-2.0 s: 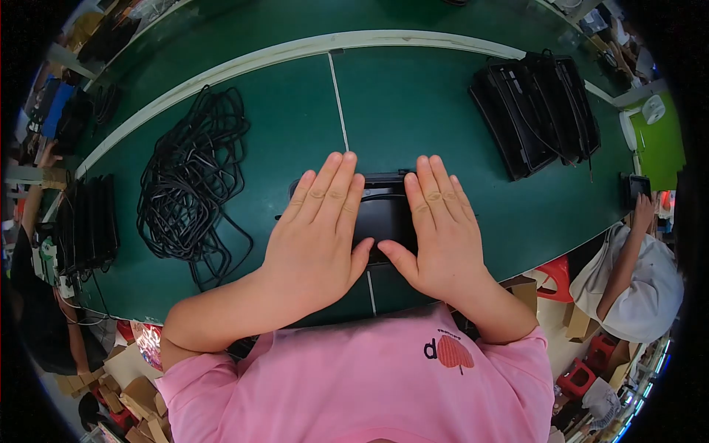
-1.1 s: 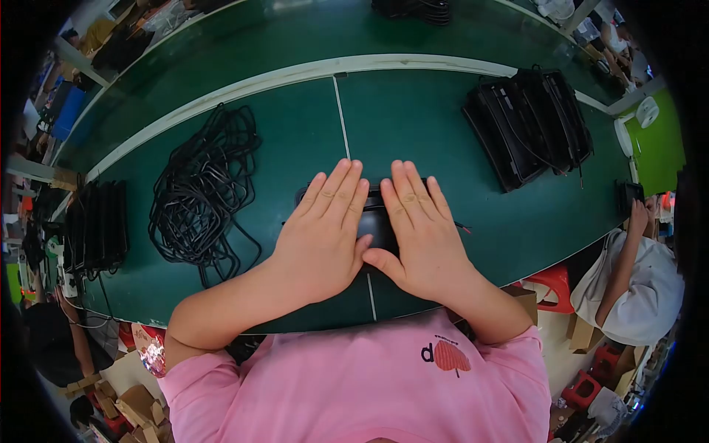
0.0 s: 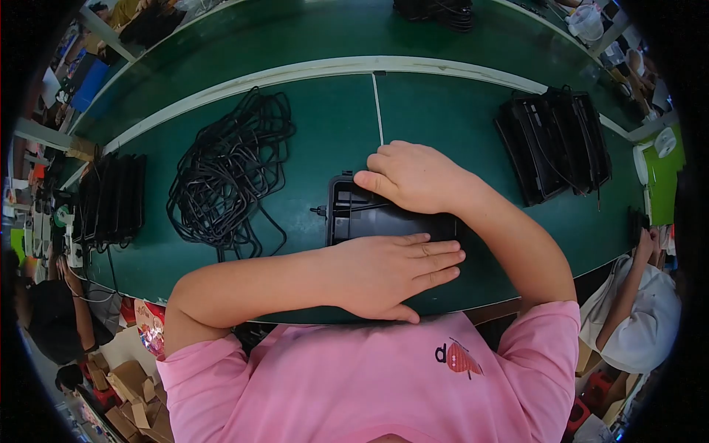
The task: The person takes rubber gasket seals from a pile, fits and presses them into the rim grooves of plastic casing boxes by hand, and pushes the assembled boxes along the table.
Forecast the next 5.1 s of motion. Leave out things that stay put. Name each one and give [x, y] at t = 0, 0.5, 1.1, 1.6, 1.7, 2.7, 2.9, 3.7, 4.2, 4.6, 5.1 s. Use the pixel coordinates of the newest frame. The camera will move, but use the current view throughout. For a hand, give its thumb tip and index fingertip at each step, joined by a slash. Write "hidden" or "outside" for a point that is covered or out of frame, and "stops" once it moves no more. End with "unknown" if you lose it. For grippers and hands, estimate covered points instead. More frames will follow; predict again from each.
black plastic casing box with cable: [390, 220] [390, 220] [390, 220] [392, 222] [393, 222] [389, 209] [324, 108] [243, 36] stops
black plastic casing box with cable: [534, 147] [534, 147] [534, 147] [534, 147] [534, 147] [534, 147] [534, 147] [496, 146] [393, 220] stops
left hand: [410, 319]/[452, 270] [402, 320]/[447, 279] [373, 223]/[377, 163] [366, 273]/[375, 254] [365, 272]/[375, 255] [366, 258]/[368, 247] [301, 133]/[295, 119] [230, 91]/[227, 83] [244, 97]/[239, 104] [263, 114]/[242, 119] [257, 239]/[252, 238]
right hand: [359, 176]/[381, 178] [347, 170]/[366, 163] [414, 221]/[437, 162] [489, 191]/[499, 153] [497, 190]/[505, 158] [375, 133]/[402, 138] [560, 133]/[565, 149] [497, 191]/[501, 182] [415, 303]/[402, 265] [383, 442]/[333, 421] outside/[342, 435]

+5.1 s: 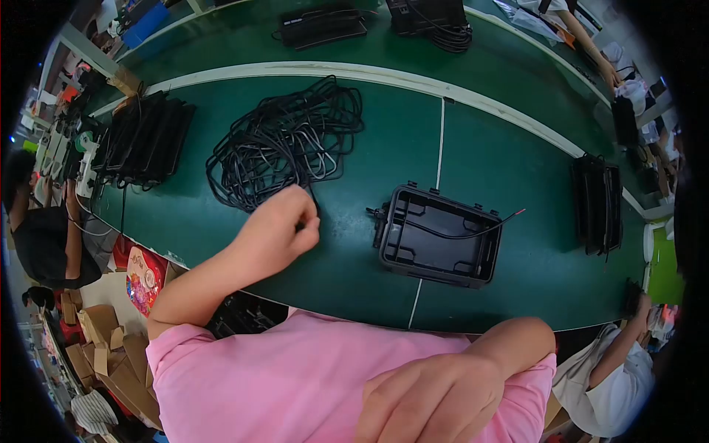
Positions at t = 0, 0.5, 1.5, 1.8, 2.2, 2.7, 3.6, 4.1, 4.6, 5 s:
black rubber gasket loop: [301, 202] [330, 97] [465, 208] [445, 233] [437, 238] stops
left hand: [307, 219]/[303, 216] [178, 4]/[249, 24] [480, 171]/[476, 185] [416, 193]/[418, 206] [389, 202]/[388, 199] [395, 184]/[392, 186] stops
right hand: [423, 435]/[389, 421] [374, 151]/[394, 75] [519, 198]/[511, 200] [501, 225]/[495, 222] [494, 239]/[491, 234] [496, 227]/[501, 222] [497, 221]/[499, 223] [501, 217]/[495, 220] stops

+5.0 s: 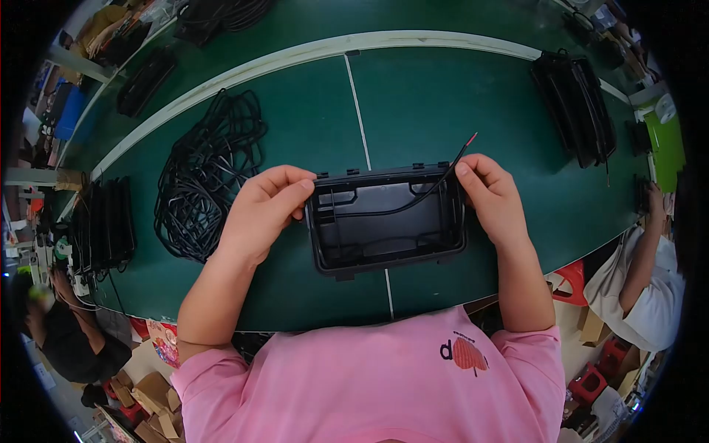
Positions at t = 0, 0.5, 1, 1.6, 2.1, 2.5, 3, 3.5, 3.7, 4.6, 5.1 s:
left hand: [309, 183]/[316, 180] [351, 292]/[326, 254] [331, 294]/[331, 254] [324, 290]/[320, 266] [322, 289]/[324, 278] [322, 284]/[315, 268] [316, 283]/[314, 274] [310, 286]/[317, 274] [309, 288]/[317, 278] [314, 288]/[329, 280] [315, 286]/[330, 277]
right hand: [454, 167]/[450, 171] [449, 254]/[464, 233] [456, 271]/[464, 237] [451, 267]/[461, 244] [452, 269]/[459, 254] [451, 268]/[461, 251] [452, 268]/[465, 251] [450, 267]/[466, 251] [450, 268]/[469, 252] [453, 268]/[463, 254] [458, 267]/[480, 244]

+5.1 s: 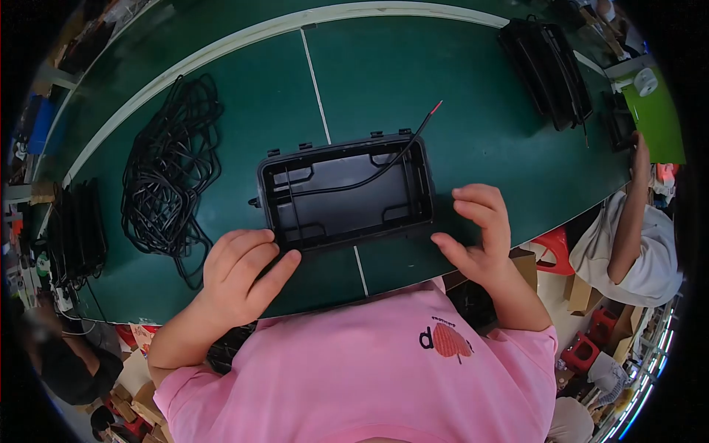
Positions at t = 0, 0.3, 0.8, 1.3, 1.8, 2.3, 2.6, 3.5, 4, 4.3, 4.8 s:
left hand: [280, 267]/[292, 254] [290, 269]/[294, 254] [405, 245]/[411, 226] [404, 242]/[414, 232] [408, 242]/[420, 226] [405, 243]/[416, 228] [407, 242]/[416, 229] [308, 268]/[315, 231] [317, 268]/[337, 236] [319, 268]/[338, 239] [306, 194]/[313, 168]
right hand: [432, 235]/[453, 207] [425, 243]/[439, 219] [423, 238]/[440, 190] [428, 235]/[441, 200] [430, 236]/[441, 214] [438, 232]/[442, 216] [436, 231]/[440, 221] [416, 253]/[405, 224] [392, 258]/[376, 232] [388, 256]/[365, 237] [408, 178]/[402, 148]

